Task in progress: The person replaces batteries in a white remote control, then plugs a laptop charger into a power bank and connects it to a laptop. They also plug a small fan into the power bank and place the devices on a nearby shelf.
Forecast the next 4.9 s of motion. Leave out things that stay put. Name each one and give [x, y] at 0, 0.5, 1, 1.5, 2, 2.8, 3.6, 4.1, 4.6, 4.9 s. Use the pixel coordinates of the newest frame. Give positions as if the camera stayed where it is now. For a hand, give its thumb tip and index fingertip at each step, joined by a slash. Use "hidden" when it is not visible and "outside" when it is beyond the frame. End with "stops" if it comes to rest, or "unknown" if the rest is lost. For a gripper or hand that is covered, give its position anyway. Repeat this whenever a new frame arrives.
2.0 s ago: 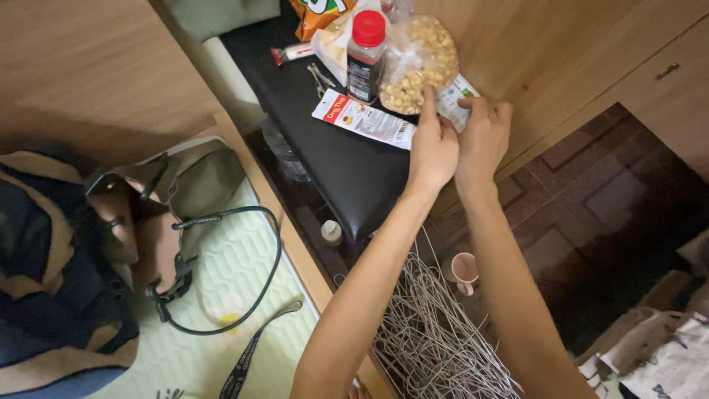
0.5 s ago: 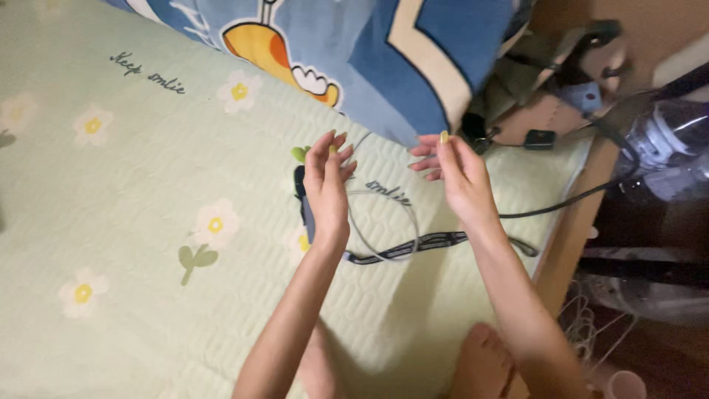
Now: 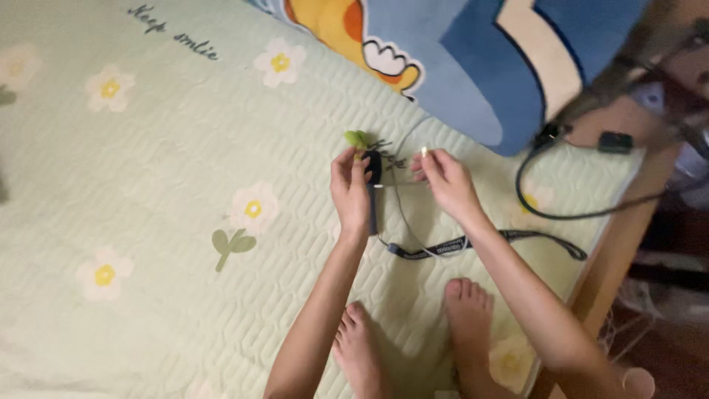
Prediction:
left hand: [358, 160]/[354, 148] [361, 148]/[358, 142] [339, 104]/[334, 94] unknown
right hand: [427, 154]/[419, 158] [414, 137]/[415, 138] [412, 108]/[404, 112] unknown

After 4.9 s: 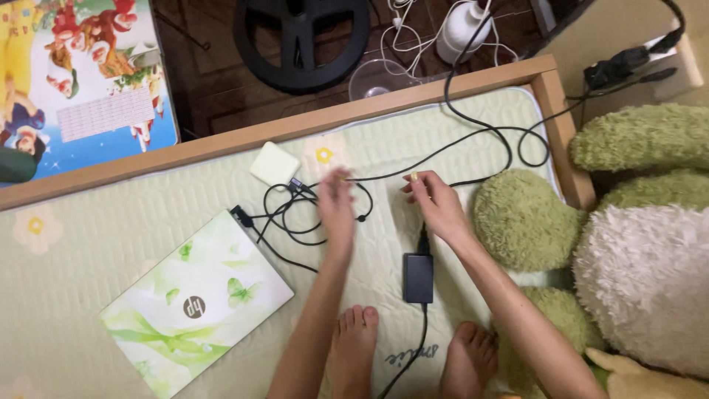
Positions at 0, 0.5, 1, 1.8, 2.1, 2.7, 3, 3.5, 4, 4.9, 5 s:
white square power bank: [275, 165] [275, 168] [292, 174] [320, 153] [326, 153] [319, 151] [275, 135] [357, 152] [420, 148] [392, 210] [394, 211]
long black USB cable: [305, 216] [305, 216] [314, 231] [359, 227] [366, 230] [361, 236] [348, 236] [306, 223] stops
left hand: [342, 181]/[341, 172] [266, 170]/[248, 167] [280, 167]/[264, 169] [348, 171]/[317, 151] [351, 173]/[316, 153] [341, 166]/[305, 153] [301, 157]/[269, 137] [367, 188]/[345, 144] [351, 198]/[378, 229] [383, 177]/[385, 139] [381, 189]/[394, 161]
right hand: [416, 181]/[410, 181] [365, 188]/[363, 189] [317, 200]/[320, 195] [367, 188]/[370, 183] [372, 195]/[377, 199] [373, 206]/[383, 210] [382, 205]/[390, 207] [395, 147]/[388, 143] [436, 137]/[432, 127] [396, 202]/[393, 183] [399, 195]/[396, 180]

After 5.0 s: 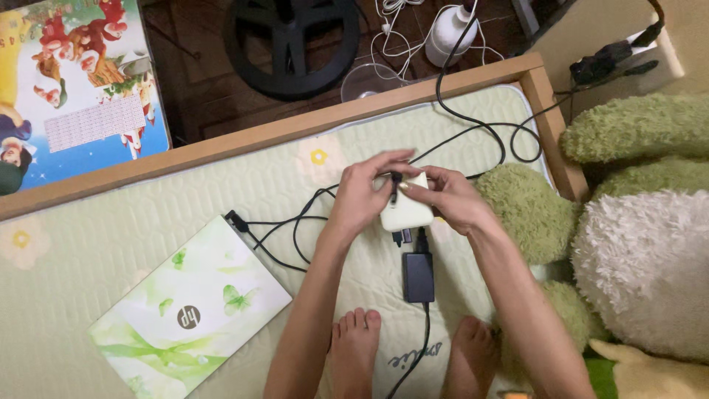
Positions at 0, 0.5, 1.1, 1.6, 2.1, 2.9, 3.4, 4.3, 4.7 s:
white square power bank: [407, 203] [425, 186] [663, 244] outside outside outside outside outside outside
left hand: [392, 180]/[406, 152] [414, 190]/[421, 160] [565, 240]/[562, 208] outside outside outside outside outside outside
right hand: [409, 189]/[405, 176] [436, 168]/[423, 163] [598, 226]/[592, 209] outside outside outside outside outside outside

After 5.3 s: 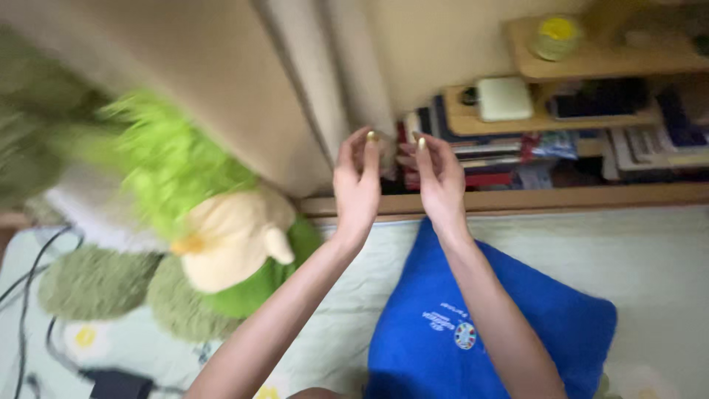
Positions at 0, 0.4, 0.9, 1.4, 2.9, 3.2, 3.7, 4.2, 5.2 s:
black laptop charger with power brick: [120, 385] [120, 385] [120, 385] [120, 385] outside outside outside outside outside
left hand: [371, 143]/[370, 131] [135, 302]/[135, 273] outside outside outside outside outside outside outside
right hand: [423, 148]/[418, 138] [224, 251]/[217, 236] outside outside outside outside outside outside outside

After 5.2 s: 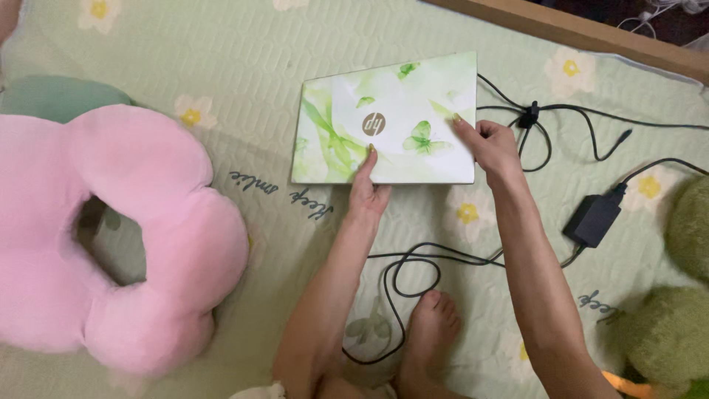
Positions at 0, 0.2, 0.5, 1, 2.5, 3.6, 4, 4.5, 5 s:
white and green HP laptop: [382, 122] [378, 129] [347, 107] [201, 27] outside outside stops
left hand: [373, 152]/[376, 143] [366, 153]/[371, 144] [333, 133]/[338, 123] [193, 60]/[200, 48] [128, 0]/[139, 21] unknown
right hand: [457, 122]/[467, 144] [455, 130]/[453, 125] [425, 114]/[418, 108] [279, 40]/[275, 32] outside unknown

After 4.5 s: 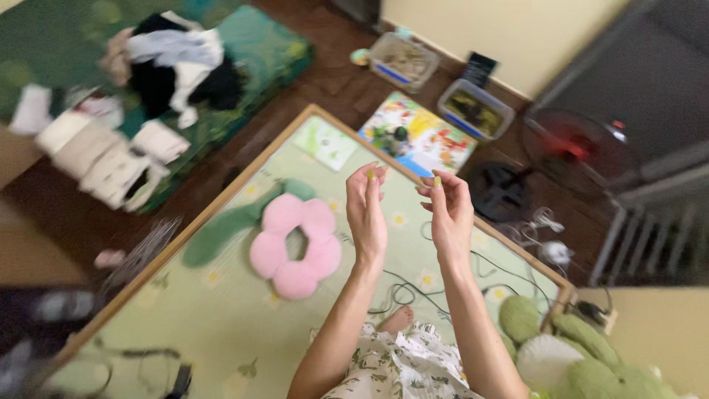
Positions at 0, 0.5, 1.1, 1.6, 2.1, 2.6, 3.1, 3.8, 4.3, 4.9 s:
dark handheld fan with green leaves and lanyard: [181, 382] [181, 382] [181, 382] [181, 382] [181, 382] [181, 382] [181, 382] outside outside outside
left hand: [370, 178]/[374, 167] [193, 250]/[182, 239] outside outside outside outside outside outside outside outside
right hand: [437, 183]/[435, 176] [256, 210]/[250, 201] [47, 317]/[39, 313] outside outside outside outside outside outside outside

